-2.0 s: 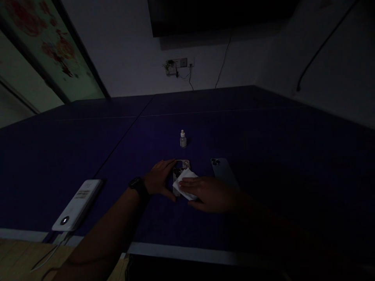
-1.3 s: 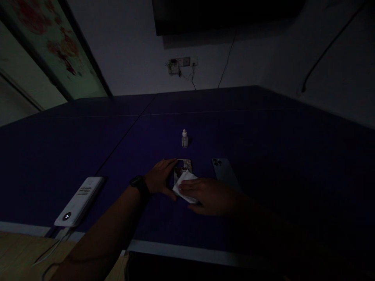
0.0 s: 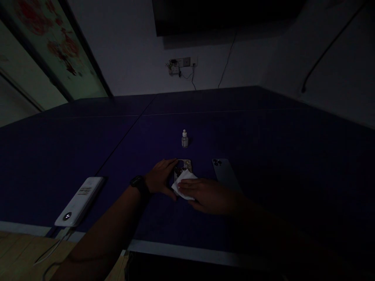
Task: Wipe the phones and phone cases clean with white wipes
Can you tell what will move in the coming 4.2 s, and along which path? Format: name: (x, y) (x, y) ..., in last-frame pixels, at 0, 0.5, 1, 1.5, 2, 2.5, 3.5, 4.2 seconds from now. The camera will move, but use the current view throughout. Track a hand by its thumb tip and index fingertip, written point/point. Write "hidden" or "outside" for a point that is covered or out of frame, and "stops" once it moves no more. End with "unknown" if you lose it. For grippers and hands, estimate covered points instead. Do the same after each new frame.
patterned phone case with pale interior: (183, 175) (183, 175) (183, 176) (183, 177) (183, 176) (184, 178) (181, 173) (191, 184)
white wipe: (185, 184) (186, 183) (189, 186) (188, 188) (189, 183) (200, 166) (211, 150) (187, 158)
left hand: (176, 203)/(180, 161) (176, 203)/(180, 162) (176, 203)/(180, 162) (176, 203)/(180, 162) (174, 203)/(180, 162) (190, 178)/(183, 169) (179, 161)/(187, 154) (182, 165)/(190, 166)
right hand: (191, 202)/(178, 193) (189, 206)/(179, 194) (188, 210)/(180, 199) (190, 206)/(182, 199) (193, 194)/(186, 194) (201, 159)/(199, 160) (222, 142)/(217, 146) (187, 172)/(176, 162)

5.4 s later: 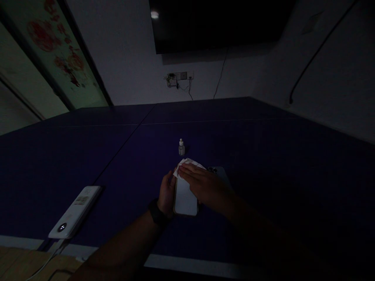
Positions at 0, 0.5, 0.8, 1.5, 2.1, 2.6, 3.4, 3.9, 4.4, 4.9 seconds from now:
white wipe: (187, 167) (184, 170) (185, 168) (186, 169) (197, 157) (186, 166) (184, 172) (186, 176) (184, 170) (183, 177)
left hand: (173, 169)/(188, 169) (174, 170)/(184, 167) (175, 169)/(185, 166) (174, 170)/(183, 164) (169, 166)/(188, 165) (168, 167)/(182, 161) (168, 166)/(181, 163) (168, 168)/(183, 166) (167, 167)/(182, 162) (167, 168)/(181, 163)
right hand: (194, 180)/(177, 172) (190, 184)/(174, 177) (191, 181)/(175, 171) (193, 182)/(176, 173) (205, 165)/(193, 158) (194, 184)/(175, 176) (190, 189)/(173, 182) (189, 194)/(173, 191) (193, 187)/(175, 180) (189, 194)/(172, 190)

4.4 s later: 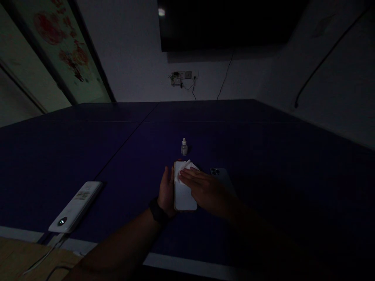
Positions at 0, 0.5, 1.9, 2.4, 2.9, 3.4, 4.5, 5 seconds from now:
white wipe: (187, 170) (185, 177) (185, 178) (184, 180) (185, 182) (182, 180) (185, 187) (182, 184)
right hand: (195, 187)/(177, 180) (190, 195)/(174, 190) (192, 196)/(174, 192) (191, 198)/(173, 193) (194, 198)/(177, 196) (186, 202)/(169, 194) (193, 202)/(178, 200) (189, 204)/(171, 200)

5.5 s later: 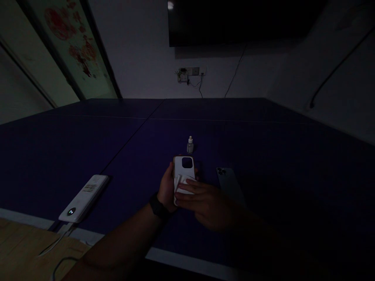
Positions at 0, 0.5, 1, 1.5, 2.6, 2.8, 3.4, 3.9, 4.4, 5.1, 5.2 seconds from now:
white wipe: (185, 187) (185, 187) (196, 185) (191, 168) (193, 170) (188, 172) (193, 171) (190, 175) (191, 178) (191, 183) (190, 183)
left hand: (173, 162)/(192, 166) (173, 162)/(192, 166) (174, 161)/(193, 165) (177, 162)/(193, 164) (172, 161)/(188, 159) (174, 161)/(189, 162) (171, 162)/(181, 155) (169, 161)/(183, 159) (169, 161)/(182, 158) (174, 161)/(190, 162) (177, 161)/(190, 162)
right hand: (193, 207)/(174, 203) (195, 209)/(177, 208) (206, 187)/(191, 188) (196, 184)/(182, 169) (197, 187)/(178, 172) (196, 191)/(176, 179) (195, 191)/(178, 175) (193, 195)/(175, 182) (195, 196)/(175, 187) (198, 202)/(183, 193) (198, 201)/(186, 193)

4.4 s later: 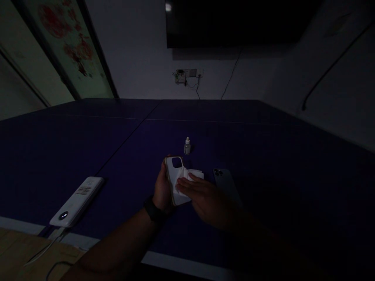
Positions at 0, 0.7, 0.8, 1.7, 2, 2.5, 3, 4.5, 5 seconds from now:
patterned phone case with pale interior: (178, 180) (181, 182) (180, 183) (179, 182) (179, 182) (181, 182) (181, 181) (171, 174) (168, 174)
white wipe: (187, 180) (188, 184) (187, 185) (186, 185) (183, 178) (183, 180) (186, 176) (176, 183) (175, 185)
left hand: (166, 162)/(179, 160) (171, 162)/(186, 163) (173, 162)/(187, 164) (173, 162)/(185, 164) (172, 163)/(187, 164) (172, 162)/(185, 161) (172, 162)/(186, 160) (156, 160)/(160, 151) (152, 159)/(156, 150)
right hand: (191, 197)/(172, 189) (194, 203)/(180, 195) (195, 202)/(183, 194) (192, 201)/(180, 194) (186, 199)/(178, 181) (179, 202)/(176, 180) (182, 199)/(177, 178) (175, 211)/(165, 182) (177, 210)/(166, 186)

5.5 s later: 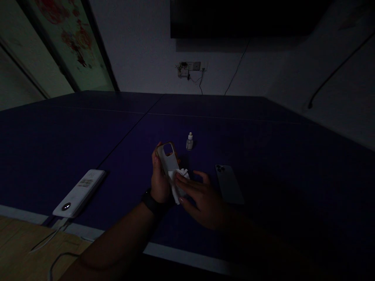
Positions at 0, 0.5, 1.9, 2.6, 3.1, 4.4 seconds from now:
patterned phone case with pale interior: (172, 169) (173, 169) hidden (188, 183) (190, 186) (190, 187)
white wipe: (178, 182) (181, 181) (179, 191) (183, 174) (190, 171) (192, 172)
right hand: (181, 199)/(168, 180) (180, 199)/(171, 182) (185, 194)/(174, 192) (187, 186)/(180, 165) (193, 181)/(184, 170) (193, 182)/(181, 173)

